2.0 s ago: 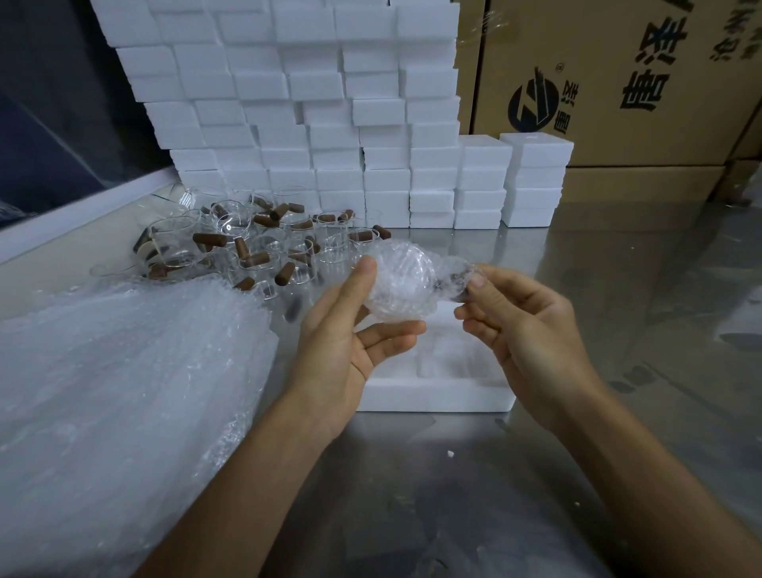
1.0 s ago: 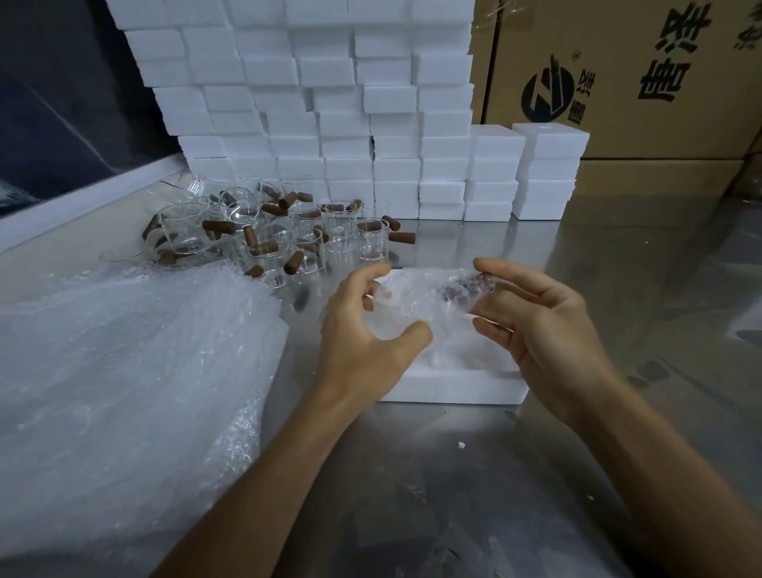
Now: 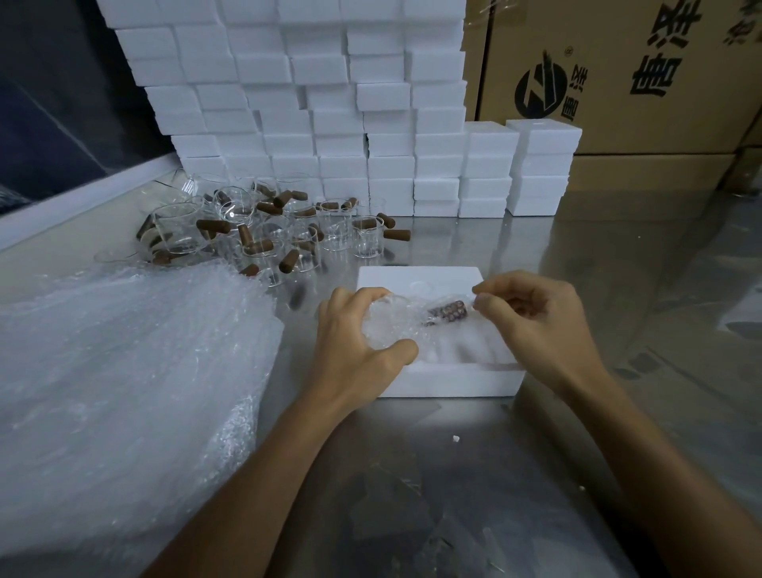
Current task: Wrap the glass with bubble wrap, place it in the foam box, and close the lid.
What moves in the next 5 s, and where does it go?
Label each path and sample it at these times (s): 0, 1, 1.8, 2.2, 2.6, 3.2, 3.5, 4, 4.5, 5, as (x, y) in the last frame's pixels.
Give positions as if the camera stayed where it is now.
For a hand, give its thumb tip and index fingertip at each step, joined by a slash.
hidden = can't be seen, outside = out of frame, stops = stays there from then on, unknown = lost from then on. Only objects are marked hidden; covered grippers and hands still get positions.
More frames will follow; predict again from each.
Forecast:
white foam box lid: (419, 281) (419, 281) (419, 281) (419, 281) (419, 281) (444, 237) (452, 287) (442, 310) (441, 318) (432, 306)
left hand: (409, 348)/(396, 295) (414, 347)/(396, 274) (404, 332)/(396, 300) (406, 333)/(394, 301) (355, 271)/(344, 254) (361, 264)/(353, 230) (349, 266)/(357, 284) (369, 299)/(350, 314) (377, 313)/(377, 299) (384, 290)/(372, 271)
right hand: (480, 295)/(473, 295) (466, 320)/(466, 333) (473, 324)/(465, 325) (469, 322)/(464, 324) (507, 281)/(506, 267) (545, 246)/(523, 239) (558, 247)/(547, 295) (516, 294)/(530, 314) (514, 298)/(535, 313) (519, 287)/(519, 316)

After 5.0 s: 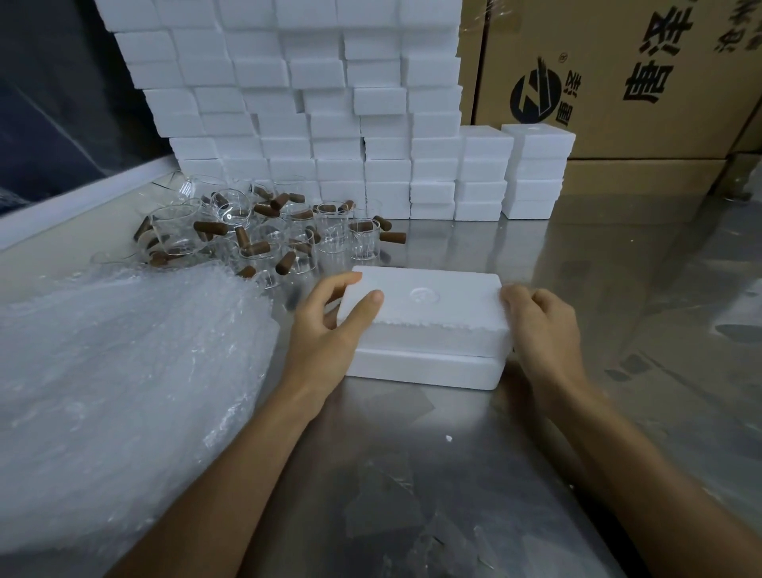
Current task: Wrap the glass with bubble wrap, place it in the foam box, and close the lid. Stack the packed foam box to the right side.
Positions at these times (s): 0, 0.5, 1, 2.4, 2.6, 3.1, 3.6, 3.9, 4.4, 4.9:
white foam box base: (423, 367) (417, 351) (420, 353) (419, 350) (415, 345) (424, 317) (442, 296) (467, 285) (512, 232) (559, 112)
white foam box lid: (425, 307) (416, 297) (417, 299) (425, 299) (428, 295) (427, 273) (452, 250) (472, 239) (529, 198) (570, 79)
left hand: (378, 292)/(366, 273) (366, 283)/(354, 262) (363, 287)/(351, 266) (380, 292)/(356, 310) (381, 294)/(354, 299) (418, 281)/(353, 281) (440, 249)/(419, 248) (462, 232)/(439, 242) (463, 216)/(462, 227) (479, 288)/(458, 267)
right hand: (511, 289)/(511, 318) (480, 281)/(466, 299) (483, 287)/(470, 299) (486, 299)/(480, 305) (489, 299)/(481, 296) (488, 280)/(498, 278) (496, 274)/(472, 300) (496, 269)/(554, 250) (550, 227)/(529, 247) (581, 72)/(579, 107)

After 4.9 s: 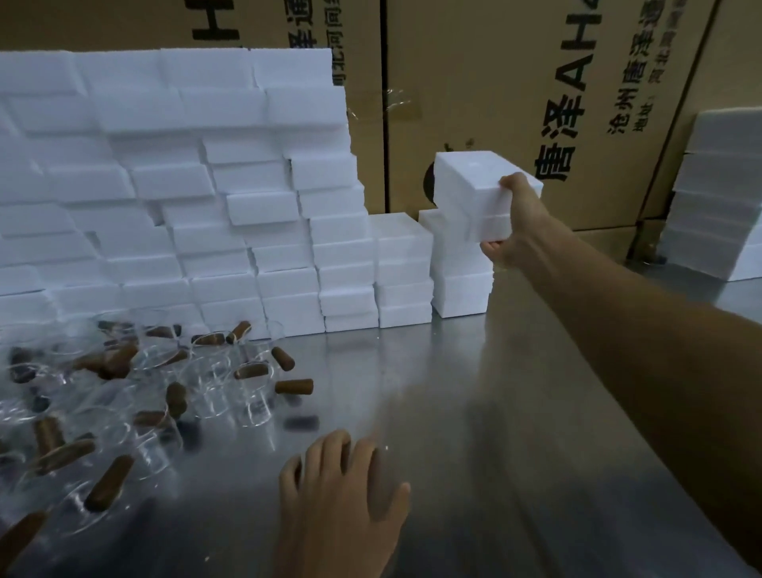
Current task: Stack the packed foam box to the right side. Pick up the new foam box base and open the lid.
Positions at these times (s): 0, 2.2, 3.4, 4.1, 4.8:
white foam box base: (476, 218) (451, 211) (460, 213) stops
white foam box lid: (482, 179) (447, 181) (461, 184) stops
white foam box base: (402, 269) (402, 269) (402, 269) (400, 264) (427, 443)
white foam box lid: (400, 236) (400, 236) (400, 236) (398, 229) (422, 353)
left hand: (413, 477)/(383, 431) (408, 491)/(380, 482) (410, 498)/(383, 479) (407, 478)/(385, 446) (347, 446)/(341, 436)
right hand: (493, 175)/(497, 207) (466, 165)/(488, 163) (400, 211)/(411, 251) (410, 207)/(417, 258) (457, 365)/(454, 417)

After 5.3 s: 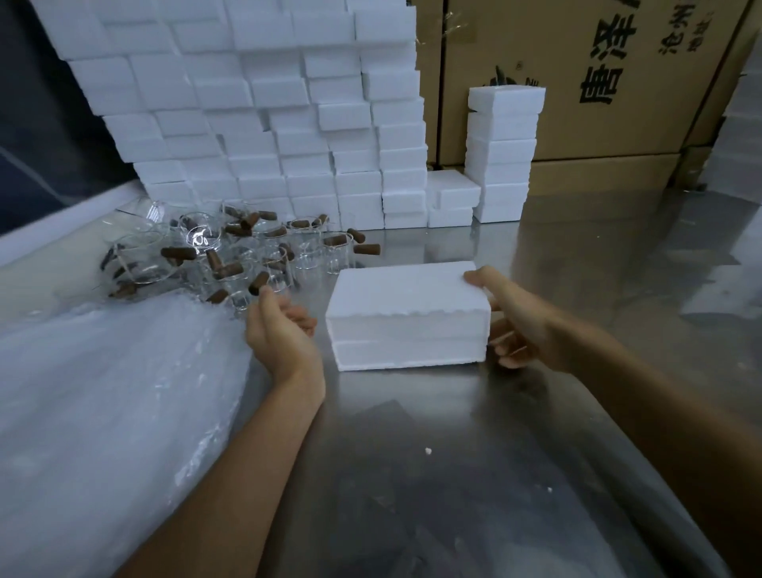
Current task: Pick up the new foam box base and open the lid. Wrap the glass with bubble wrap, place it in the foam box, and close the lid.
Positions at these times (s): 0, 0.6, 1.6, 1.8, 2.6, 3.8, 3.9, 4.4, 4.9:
white foam box base: (410, 352) (404, 373) stops
white foam box lid: (410, 300) (394, 281) (393, 297) (396, 296) (386, 293) (376, 310) stops
glass cup with wooden handle: (275, 274) (275, 274) (275, 274) (275, 274) (275, 274) (267, 260) (273, 259) (312, 234) (365, 255)
left hand: (267, 290)/(290, 301) (303, 285)/(328, 286) (337, 307)/(334, 308) (336, 309)/(337, 286) (326, 310)/(329, 303) (284, 267)/(289, 271) (298, 268)/(299, 270) (364, 252)/(363, 254) (420, 281)/(424, 284)
right hand: (466, 273)/(471, 325) (471, 276)/(452, 290) (454, 301)/(482, 335) (453, 300)/(453, 310) (451, 303)/(443, 292) (447, 307)/(445, 299) (445, 307)/(446, 302) (455, 273)/(457, 254) (408, 299)/(412, 268)

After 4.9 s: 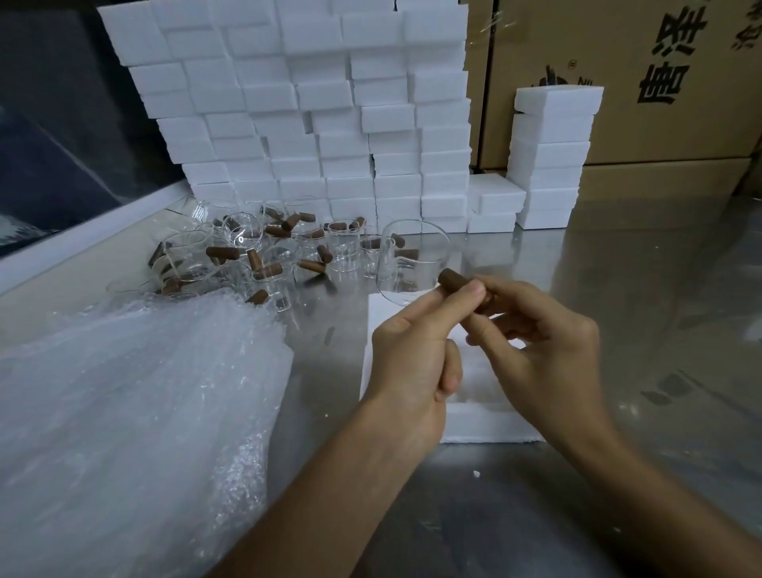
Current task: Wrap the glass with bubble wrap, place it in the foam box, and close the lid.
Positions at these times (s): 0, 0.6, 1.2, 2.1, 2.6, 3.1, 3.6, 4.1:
glass cup with wooden handle: (413, 261) (464, 264) (443, 284) (476, 294) (476, 298) (479, 294) (532, 279) (510, 279)
bubble wrap sheet: hidden hidden hidden (89, 446) (101, 418) (216, 276) (326, 282) (322, 313)
left hand: (478, 291)/(480, 295) (479, 303)/(453, 315) (451, 321)/(427, 238) (232, 247)/(213, 239) (198, 330)/(188, 325) (266, 233)/(268, 237) (426, 349)/(391, 366) (424, 341)/(389, 316)
right hand: (463, 311)/(469, 277) (532, 278)/(520, 262) (493, 311)/(520, 242) (475, 332)/(499, 261) (472, 340)/(498, 264) (470, 338)/(500, 275) (492, 316)/(552, 307) (525, 286)/(518, 306)

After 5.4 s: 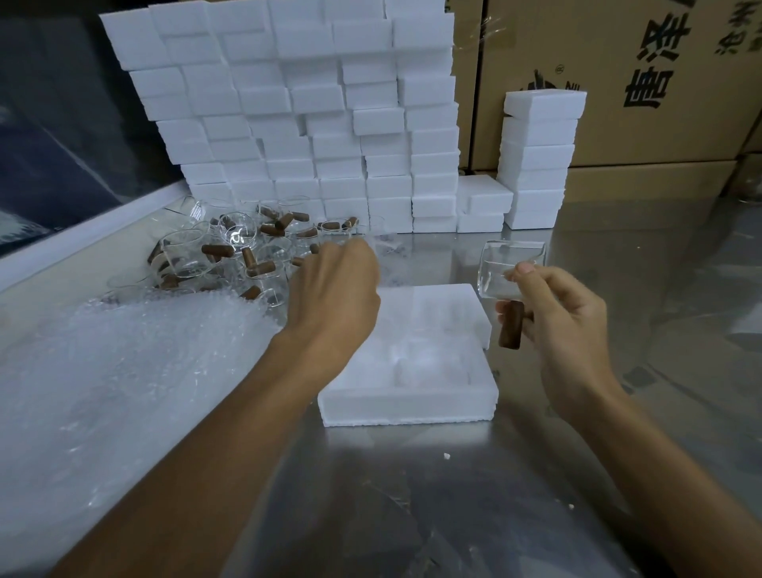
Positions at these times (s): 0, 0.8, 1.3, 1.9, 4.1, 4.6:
glass cup with wooden handle: (510, 272) (478, 271) (480, 275) (468, 286) (418, 296) (400, 274)
bubble wrap sheet: (357, 280) (406, 263) (422, 247) (453, 259) (482, 290) (448, 201)
left hand: (341, 283)/(365, 272) (437, 338)/(455, 228) (422, 348)/(471, 227) (462, 345)/(487, 287) (444, 260)/(441, 258) (414, 234)/(415, 223)
right hand: (520, 265)/(508, 279) (522, 255)/(457, 270) (479, 282)/(503, 263) (468, 303)/(476, 271) (501, 282)/(504, 245) (487, 265)/(469, 273)

